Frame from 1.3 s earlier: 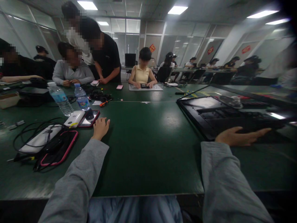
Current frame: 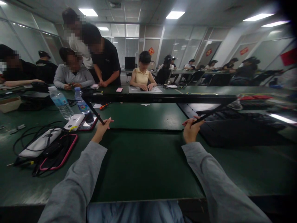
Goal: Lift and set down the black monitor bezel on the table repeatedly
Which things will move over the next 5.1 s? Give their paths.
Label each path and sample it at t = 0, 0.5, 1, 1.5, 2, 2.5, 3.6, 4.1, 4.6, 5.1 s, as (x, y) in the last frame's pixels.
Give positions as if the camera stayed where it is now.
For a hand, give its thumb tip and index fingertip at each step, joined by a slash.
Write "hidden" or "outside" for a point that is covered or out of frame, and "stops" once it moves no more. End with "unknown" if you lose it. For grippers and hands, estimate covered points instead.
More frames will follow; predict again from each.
black monitor bezel frame: (151, 114) (146, 109) (144, 107) (143, 114) (150, 114) (152, 116) (144, 110) (143, 119) stops
right hand: (191, 118)/(193, 117) (179, 120)/(180, 122) (178, 120)/(178, 120) (177, 123)/(179, 121) (184, 119)/(186, 118) (185, 119)/(185, 119) (183, 121)/(185, 119) (178, 125)/(179, 124) (179, 125)/(179, 123) unknown

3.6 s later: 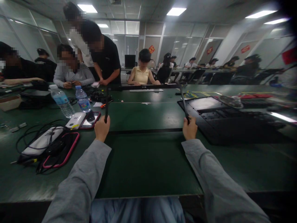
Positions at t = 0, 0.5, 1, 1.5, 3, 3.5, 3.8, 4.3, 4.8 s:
black monitor bezel frame: (146, 108) (144, 118) (143, 120) (144, 119) (149, 103) (146, 91) (143, 82) (152, 83) (147, 108)
black monitor back cover: (226, 120) (226, 120) (226, 120) (226, 120) (226, 120) (224, 119) (190, 118) (151, 116) (143, 115)
left hand: (108, 117)/(107, 118) (111, 123)/(109, 121) (111, 123)/(110, 122) (112, 123)/(110, 121) (125, 123)/(123, 121) (121, 119)/(119, 117) (118, 117)/(116, 115) (117, 117)/(115, 115) (123, 125)/(121, 121)
right hand: (185, 119)/(187, 117) (180, 123)/(181, 122) (180, 124)/(180, 122) unknown

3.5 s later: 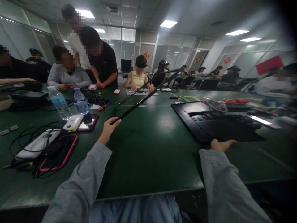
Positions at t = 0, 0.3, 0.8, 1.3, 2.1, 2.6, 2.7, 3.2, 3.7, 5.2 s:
black monitor bezel frame: (145, 94) (142, 86) (150, 88) (145, 110) (142, 114) (142, 117) stops
black monitor back cover: (212, 121) (185, 120) (149, 118) (141, 118) stops
left hand: (121, 120)/(119, 119) (118, 119)/(116, 117) (118, 119)/(115, 117) (123, 126)/(120, 123) (121, 132)/(118, 130) (115, 123)/(113, 122) (110, 122)/(107, 118) (110, 124)/(108, 121) stops

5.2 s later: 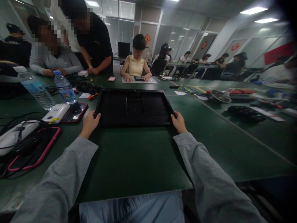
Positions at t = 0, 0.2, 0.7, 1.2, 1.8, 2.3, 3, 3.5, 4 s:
left hand: (99, 113)/(96, 111) (99, 112)/(97, 112) (103, 109)/(98, 100) (117, 115)/(111, 103) (101, 111)/(97, 106) unknown
right hand: (171, 114)/(172, 111) (171, 114)/(172, 111) (170, 113)/(176, 107) (153, 113)/(158, 104) (164, 112)/(166, 105) (172, 114)/(172, 109) (170, 113)/(171, 113) (151, 98)/(156, 91) (135, 98)/(140, 91)

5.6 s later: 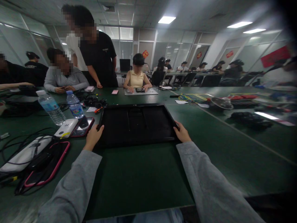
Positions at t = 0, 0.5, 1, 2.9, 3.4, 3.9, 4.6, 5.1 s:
black monitor bezel frame: (135, 125) (137, 124) (137, 123) hidden (156, 102) (140, 114) (138, 123) (138, 127)
black monitor back cover: (135, 125) (137, 124) (137, 124) (220, 122) stops
left hand: (103, 126)/(99, 125) (101, 129)/(99, 125) (100, 127)/(98, 126) (102, 128)/(102, 126) (100, 125)/(94, 121) (102, 126)/(101, 123) (102, 131)/(101, 129) (103, 132)/(102, 129)

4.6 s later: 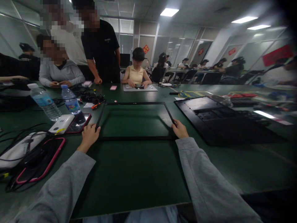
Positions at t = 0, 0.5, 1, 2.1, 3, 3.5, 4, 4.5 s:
black monitor bezel frame: (135, 120) (136, 123) (136, 124) (139, 107) (136, 120) (137, 120) (140, 117) (140, 118)
left hand: (99, 127)/(97, 125) (99, 129)/(98, 125) (99, 129)/(99, 125) (98, 122)/(92, 115) unknown
right hand: (172, 125)/(172, 120) (172, 126)/(170, 122) (172, 127)/(172, 124) (179, 118)/(181, 115) (173, 122)/(175, 119) (174, 121)/(177, 119) (176, 120)/(179, 119) (181, 119)/(180, 119)

